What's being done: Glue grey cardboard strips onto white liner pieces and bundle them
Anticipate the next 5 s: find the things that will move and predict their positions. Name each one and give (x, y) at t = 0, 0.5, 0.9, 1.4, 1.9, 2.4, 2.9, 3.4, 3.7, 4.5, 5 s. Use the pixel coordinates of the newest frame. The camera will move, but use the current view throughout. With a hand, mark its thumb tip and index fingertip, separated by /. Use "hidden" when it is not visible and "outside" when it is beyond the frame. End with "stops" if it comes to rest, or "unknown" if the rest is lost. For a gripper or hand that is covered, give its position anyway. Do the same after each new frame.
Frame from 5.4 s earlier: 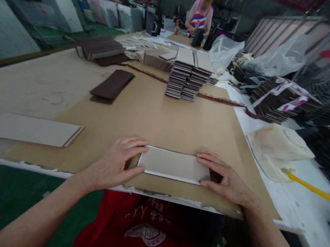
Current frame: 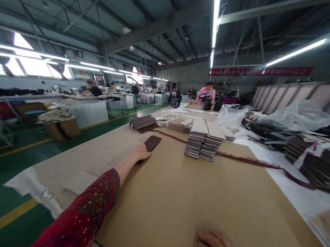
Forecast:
bunch of brown-backed white liner pieces: (151, 144) (149, 144) (159, 148) (201, 221) (200, 221) (205, 234) (198, 237) (197, 235) (197, 232) (167, 186) (172, 193)
white liner piece with dark edge: hidden hidden hidden hidden hidden hidden hidden hidden hidden (271, 188) (258, 191)
white liner piece with dark edge: hidden hidden hidden hidden hidden hidden hidden hidden hidden (193, 196) (199, 208)
left hand: (151, 152)/(145, 147) (149, 151)/(147, 149) (155, 164)/(158, 158) (201, 238)/(204, 228) outside/(207, 233) (205, 238)/(210, 234) (196, 214)/(207, 226) (193, 211)/(201, 220) (195, 217)/(200, 229) (174, 189)/(172, 182) (179, 195)/(177, 189)

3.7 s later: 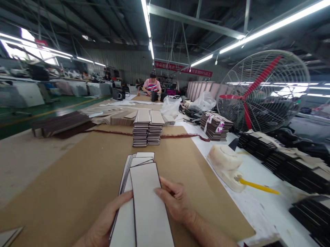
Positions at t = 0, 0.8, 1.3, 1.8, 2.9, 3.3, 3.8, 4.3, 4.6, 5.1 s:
bunch of brown-backed white liner pieces: (140, 202) (110, 183) (115, 187) (120, 187) (133, 195) (125, 186) (121, 186) (138, 187) (133, 186) (125, 186)
white liner piece with dark edge: hidden (184, 146) (181, 152) (178, 152) stops
white liner piece with dark edge: hidden (127, 177) (131, 184) (147, 185) (182, 167) stops
white liner piece with dark edge: hidden hidden hidden hidden (131, 199) (155, 186) (181, 190) (184, 183) stops
white liner piece with dark edge: hidden hidden hidden hidden hidden hidden hidden hidden (155, 185) (197, 227)
left hand: (139, 193)/(146, 199) (118, 182)/(117, 177) (124, 184)/(122, 181) (130, 186)/(130, 181) (135, 197)/(139, 188) (133, 189)/(136, 185) (126, 186)/(131, 181) (140, 196)/(144, 195) (138, 196)/(145, 194) (131, 187)/(138, 183)
right hand: (157, 191)/(153, 189) (194, 146)/(196, 151) (177, 156)/(177, 153) (153, 173)/(152, 177) (157, 175)/(156, 174) (163, 167)/(160, 169) (181, 201)/(177, 185) (158, 191)/(158, 182) (166, 172)/(162, 173) (190, 209)/(181, 198)

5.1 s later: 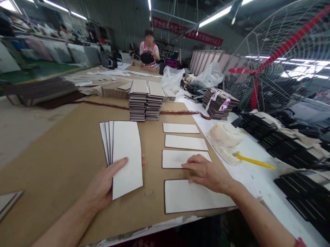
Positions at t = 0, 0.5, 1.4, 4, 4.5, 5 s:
bunch of brown-backed white liner pieces: (124, 158) (135, 153) (63, 174) hidden hidden hidden
white liner piece with dark edge: (197, 195) (187, 187) stops
white liner piece with dark edge: hidden hidden hidden (82, 199) (82, 245) (95, 238)
left hand: (131, 159)/(137, 155) (136, 162)/(142, 159) (75, 177)/(78, 173) unknown
right hand: (190, 179)/(181, 170) (172, 177)/(167, 165) (125, 131)/(124, 133) (102, 177)/(104, 177) (108, 214)/(105, 222) (117, 210)/(113, 190)

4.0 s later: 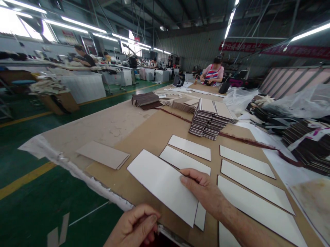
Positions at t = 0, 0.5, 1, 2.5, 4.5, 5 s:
white liner piece with dark edge: (185, 161) (185, 161) (185, 161) (181, 151) (173, 150) (173, 150)
white liner piece with dark edge: (164, 184) (158, 220) (158, 221) (163, 194) (184, 199) (184, 199)
right hand: (181, 176)/(177, 176) (175, 209)/(169, 214) (175, 210)/(173, 189) (189, 153)/(197, 146) outside outside

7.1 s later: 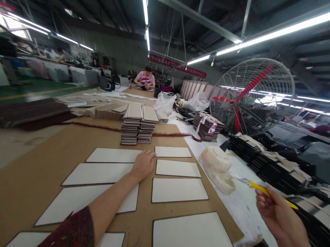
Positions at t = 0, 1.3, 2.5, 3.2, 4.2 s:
yellow-handled glue brush: (266, 191) (177, 145) (198, 143) (174, 146) (198, 144)
right hand: (261, 187)/(260, 187) (178, 140)/(176, 144) (194, 140)/(194, 145) (174, 143)/(172, 146) (195, 142)/(195, 148)

